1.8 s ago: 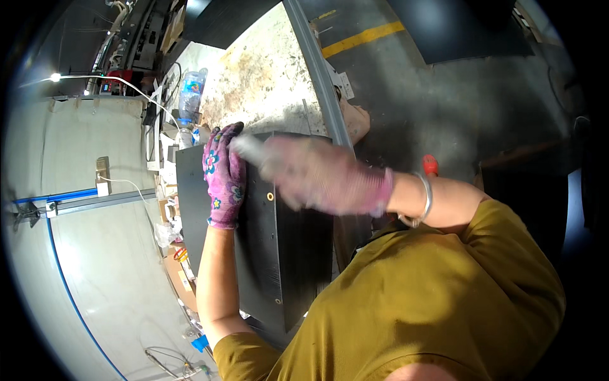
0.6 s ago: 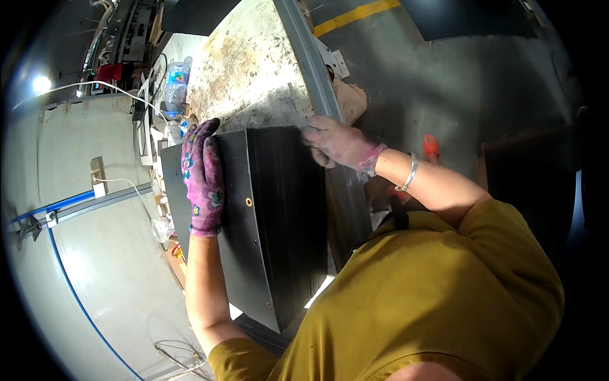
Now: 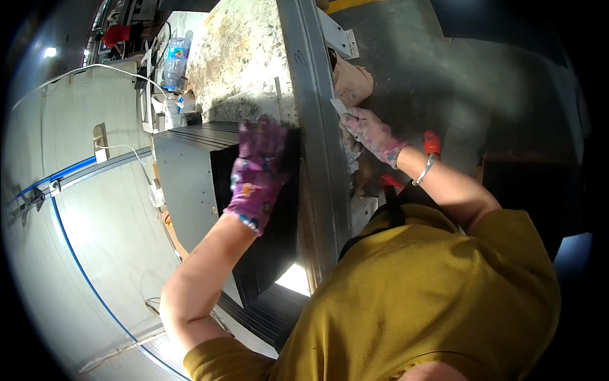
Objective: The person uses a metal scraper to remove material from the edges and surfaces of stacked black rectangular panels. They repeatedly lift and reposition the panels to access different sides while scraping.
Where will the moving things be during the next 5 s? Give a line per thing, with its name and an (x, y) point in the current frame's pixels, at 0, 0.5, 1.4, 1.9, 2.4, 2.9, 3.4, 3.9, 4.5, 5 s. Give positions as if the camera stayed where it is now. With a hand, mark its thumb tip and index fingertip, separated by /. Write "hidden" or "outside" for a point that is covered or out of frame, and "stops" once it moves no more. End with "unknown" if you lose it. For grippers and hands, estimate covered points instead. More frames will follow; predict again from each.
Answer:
stack of black rectangular panels: (221, 202) (221, 202) (247, 194) (244, 188) (238, 189) (241, 196) (237, 191) (237, 188) (236, 190) (231, 180)
metal scraper blade: (340, 108) (341, 94) (322, 130) (313, 137) (279, 74) (233, 86) (253, 97) (249, 112) (230, 87) (251, 70)
left hand: (288, 172)/(282, 130) (343, 233)/(348, 232) (243, 250)/(246, 247) (243, 246)/(246, 243) (255, 252)/(256, 248) (284, 268)/(283, 265) (287, 267)/(288, 260) (279, 259)/(276, 253) (294, 265)/(292, 259) (262, 264)/(264, 249)
right hand: (346, 115)/(341, 119) (346, 109)/(341, 113) (323, 151)/(319, 138) (312, 155)/(309, 143) (301, 81)/(297, 75) (239, 92)/(244, 97) (249, 106)/(253, 105) (253, 120)/(262, 114) (244, 81)/(242, 81) (251, 93)/(243, 95)

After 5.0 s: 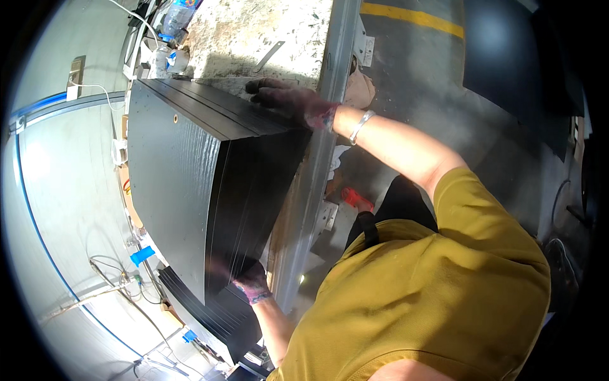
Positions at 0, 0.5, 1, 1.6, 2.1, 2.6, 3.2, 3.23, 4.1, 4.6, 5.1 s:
left hand: (222, 262)/(225, 246) (232, 261)/(229, 246) (228, 253)/(226, 242) (228, 257)/(227, 246) (251, 258)/(249, 252) (246, 258)/(251, 254) (253, 258)/(245, 252) (253, 258)/(244, 252) (246, 259)/(248, 259) (239, 270)/(238, 265) (235, 272)/(239, 270)
right hand: (265, 84)/(252, 80) (259, 101)/(248, 94) (258, 90)/(245, 87) (270, 94)/(260, 84) (309, 147)/(311, 127) (313, 138)/(317, 125) (304, 144)/(305, 121) (304, 144)/(306, 122) (303, 144)/(309, 122) (287, 142)/(293, 115) (281, 148)/(279, 125)

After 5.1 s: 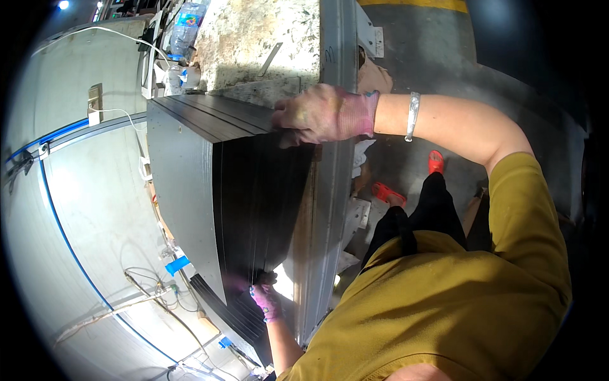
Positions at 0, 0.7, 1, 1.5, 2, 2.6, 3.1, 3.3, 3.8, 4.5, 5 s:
stack of black rectangular panels: (226, 186) (226, 186) (227, 185) (226, 187) (225, 182) (226, 183) (233, 175) (232, 176) (224, 187) (229, 183) (229, 183)
left hand: (263, 275)/(267, 273) (257, 281)/(259, 279) (252, 284)/(255, 281) (250, 282)/(258, 280) (255, 278)/(256, 276) (255, 279)/(257, 278) (262, 277)/(255, 272) (259, 288)/(249, 277) (246, 292)/(240, 282) (230, 310)/(227, 298) (230, 166)/(193, 122)
right hand: (286, 146)/(282, 124) (279, 148)/(276, 121) (273, 144)/(271, 118) (271, 140)/(270, 120) (270, 150)/(246, 109) (277, 151)/(251, 108) (292, 82)/(286, 74) (253, 86)/(242, 76) (278, 155)/(256, 123) (287, 62)/(282, 54) (286, 58)/(279, 56)

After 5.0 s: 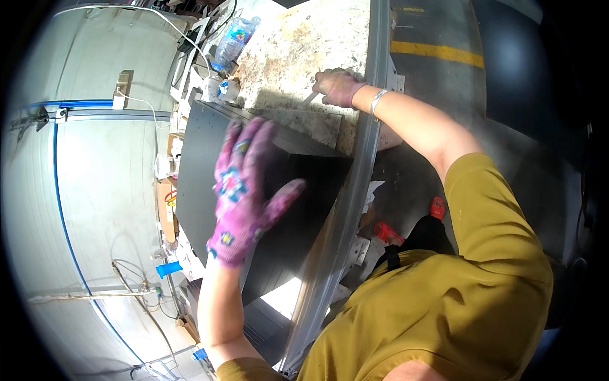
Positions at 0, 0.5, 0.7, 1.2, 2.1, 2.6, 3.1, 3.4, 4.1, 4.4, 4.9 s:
metal scraper blade: (311, 97) (318, 98) (321, 98) (328, 99) (347, 85) (369, 249) (374, 178) (362, 167) (386, 153) (366, 143) (345, 142)
left hand: (290, 178)/(269, 133) (282, 152)/(288, 136) (232, 154)/(230, 130) (236, 151)/(235, 129) (230, 154)/(227, 133) (232, 152)/(230, 129) (241, 149)/(235, 122) (239, 153)/(233, 123) (153, 229)/(147, 214) (239, 305)/(238, 296) (278, 280)/(271, 280)
right hand: (328, 95)/(321, 91) (323, 91)/(321, 91) (322, 101)/(317, 99) (343, 96)/(338, 92) (359, 102)/(359, 98) (369, 247)/(363, 240) (373, 173)/(369, 167) (355, 168)/(358, 159) (372, 150)/(362, 135) (351, 160)/(341, 144) (341, 172)/(340, 152)

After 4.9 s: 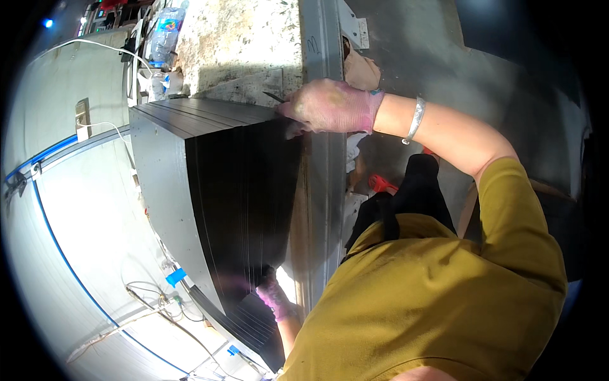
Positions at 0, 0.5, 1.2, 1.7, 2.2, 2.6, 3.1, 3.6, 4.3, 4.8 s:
metal scraper blade: (274, 97) (277, 95) (271, 93) (275, 91) (292, 84) (294, 86) (288, 92) (318, 84) (303, 75) (297, 81)
left hand: (269, 268)/(264, 269) (270, 268)/(268, 266) (263, 281)/(257, 273) (263, 279)/(253, 272) (267, 273)/(255, 268) (275, 265)/(261, 262) (276, 264)/(268, 262) (290, 315)/(292, 298) (167, 292)/(162, 280) (168, 306)/(171, 289)
right hand: (294, 135)/(289, 112) (296, 126)/(294, 107) (288, 130)/(285, 108) (292, 123)/(290, 105) (311, 120)/(292, 101) (311, 119)/(297, 103) (298, 124)/(296, 108) (333, 114)/(314, 96) (311, 92)/(306, 67) (319, 108)/(295, 87)

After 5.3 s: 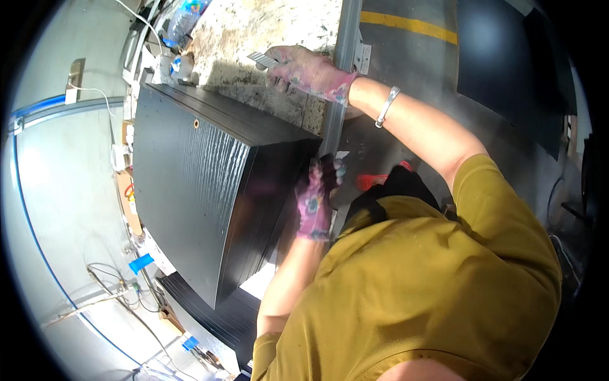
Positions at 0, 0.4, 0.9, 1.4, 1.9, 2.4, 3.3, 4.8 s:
stack of black rectangular panels: (219, 186) (219, 173) (220, 177) (221, 186) (226, 187) (229, 185) (224, 186) (216, 179)
metal scraper blade: (264, 60) (239, 45) (193, 75) (190, 83) (200, 84) (236, 66) (189, 85) (337, 131)
left hand: (312, 160)/(330, 158) (317, 166)/(337, 163) (327, 166)/(341, 158) (321, 170)/(339, 158) (325, 164)/(335, 158) (324, 160)/(333, 163) (332, 166)/(327, 171) (168, 167)/(159, 142)
right hand: (274, 70)/(267, 55) (244, 52)/(242, 54) (200, 77)/(198, 78) (192, 87)/(192, 85) (198, 80)/(195, 85) (225, 63)/(223, 66) (194, 88)/(192, 89) (337, 140)/(333, 135)

